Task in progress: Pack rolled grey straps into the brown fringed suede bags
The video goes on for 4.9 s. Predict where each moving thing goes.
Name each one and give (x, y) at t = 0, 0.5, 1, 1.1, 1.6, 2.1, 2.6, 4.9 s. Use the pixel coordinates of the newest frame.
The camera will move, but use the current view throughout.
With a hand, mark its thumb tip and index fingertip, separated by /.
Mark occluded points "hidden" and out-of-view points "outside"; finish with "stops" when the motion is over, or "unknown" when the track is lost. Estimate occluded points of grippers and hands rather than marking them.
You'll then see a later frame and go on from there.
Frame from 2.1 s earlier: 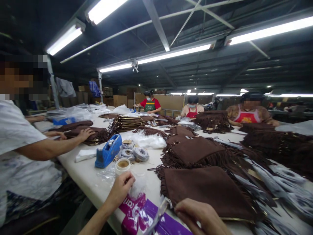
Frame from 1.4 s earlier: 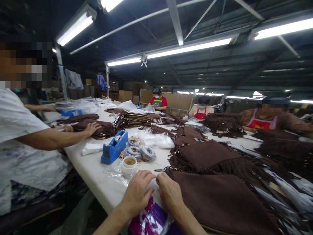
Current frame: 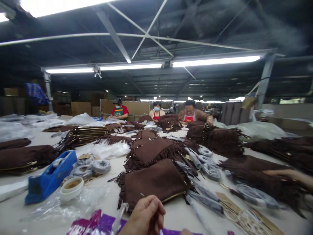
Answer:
brown fringed suede bag: (153, 184) (153, 184) (162, 180) (163, 180) (159, 182) (152, 181) (152, 181) (175, 177)
rolled grey strap: (257, 196) (257, 196) (257, 196) (257, 196) (257, 196) (257, 196) (257, 196) (197, 157)
left hand: (160, 198)/(163, 212) (187, 228)/(187, 221) (158, 172)/(157, 177) (157, 170)/(156, 175) (149, 190)/(151, 188) (143, 184)/(145, 184) (141, 182)/(142, 182) (198, 140)/(199, 142)

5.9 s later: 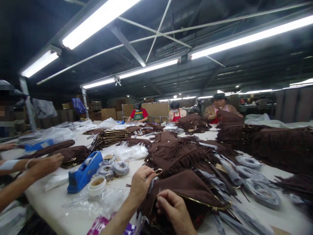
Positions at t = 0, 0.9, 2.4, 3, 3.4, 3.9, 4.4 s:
rolled grey strap: (148, 183) (154, 180) (153, 190) stops
left hand: (156, 175)/(157, 180) (162, 186)/(166, 186) (173, 209)/(172, 212) (172, 209)/(167, 210) (163, 196)/(163, 200) (163, 196)/(163, 192) (163, 197)/(163, 196)
right hand: (157, 197)/(158, 203) (161, 190)/(164, 200) (190, 180)/(182, 182) (170, 190)/(168, 191) (168, 193)/(167, 196) (166, 196)/(164, 201) (164, 196)/(163, 202)

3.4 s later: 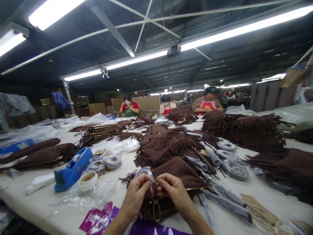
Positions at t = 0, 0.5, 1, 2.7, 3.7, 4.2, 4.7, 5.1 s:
brown fringed suede bag: (174, 180) (174, 180) (174, 180) (158, 184) (159, 186) (157, 190) (161, 184) (155, 189)
rolled grey strap: (145, 178) (144, 177) (144, 177) (181, 194) hidden hidden hidden hidden
left hand: (153, 182)/(153, 186) (153, 182)/(154, 179) (153, 183)/(153, 183) (143, 183)/(147, 189) (148, 195)/(151, 200) (135, 210)/(137, 219) (134, 201)/(142, 201) (184, 205)/(180, 200)
right hand: (158, 179)/(157, 182) (156, 182)/(154, 186) (155, 183)/(153, 188) (177, 184)/(181, 187) unknown

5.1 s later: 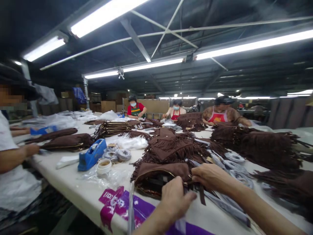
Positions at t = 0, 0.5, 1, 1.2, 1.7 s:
brown fringed suede bag: (162, 176) (166, 174) (167, 168) (169, 160) (179, 160)
left hand: (185, 194)/(181, 190) (165, 177)/(166, 179) (137, 178)/(137, 173) (155, 183)/(151, 173) (161, 174)/(159, 172)
right hand: (192, 174)/(195, 180) (198, 172)/(202, 178) (198, 150)/(201, 155) (194, 145)/(198, 150) (210, 164)/(205, 161)

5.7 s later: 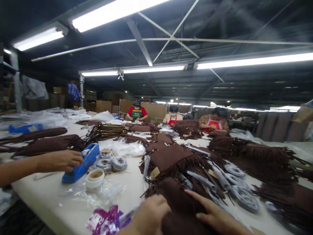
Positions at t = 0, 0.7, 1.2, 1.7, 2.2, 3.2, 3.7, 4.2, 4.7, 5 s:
brown fringed suede bag: (181, 209) (191, 219) (192, 217) (182, 210) (182, 210) (182, 210) (197, 229) (184, 223) (190, 228) (186, 225)
left hand: (155, 212)/(164, 210) (142, 200)/(154, 200) (152, 204)/(153, 205) (112, 189)/(121, 182) (124, 194)/(128, 193) unknown
right hand: (202, 220)/(184, 190) (138, 207)/(138, 209) unknown

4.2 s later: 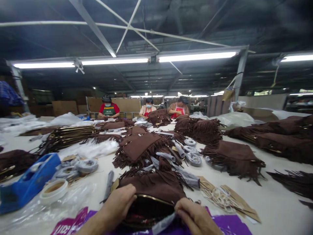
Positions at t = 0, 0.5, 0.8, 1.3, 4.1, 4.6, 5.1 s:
brown fringed suede bag: (152, 196) (156, 197) (153, 197) (153, 193) hidden hidden (162, 188)
rolled grey strap: hidden hidden hidden hidden (142, 178) (138, 185) (121, 183)
left hand: (133, 197)/(132, 205) (134, 182)/(132, 190) (131, 180)/(130, 187) (131, 180)/(130, 185) (131, 185)/(140, 184) (146, 177)/(140, 178) (125, 181)/(131, 181)

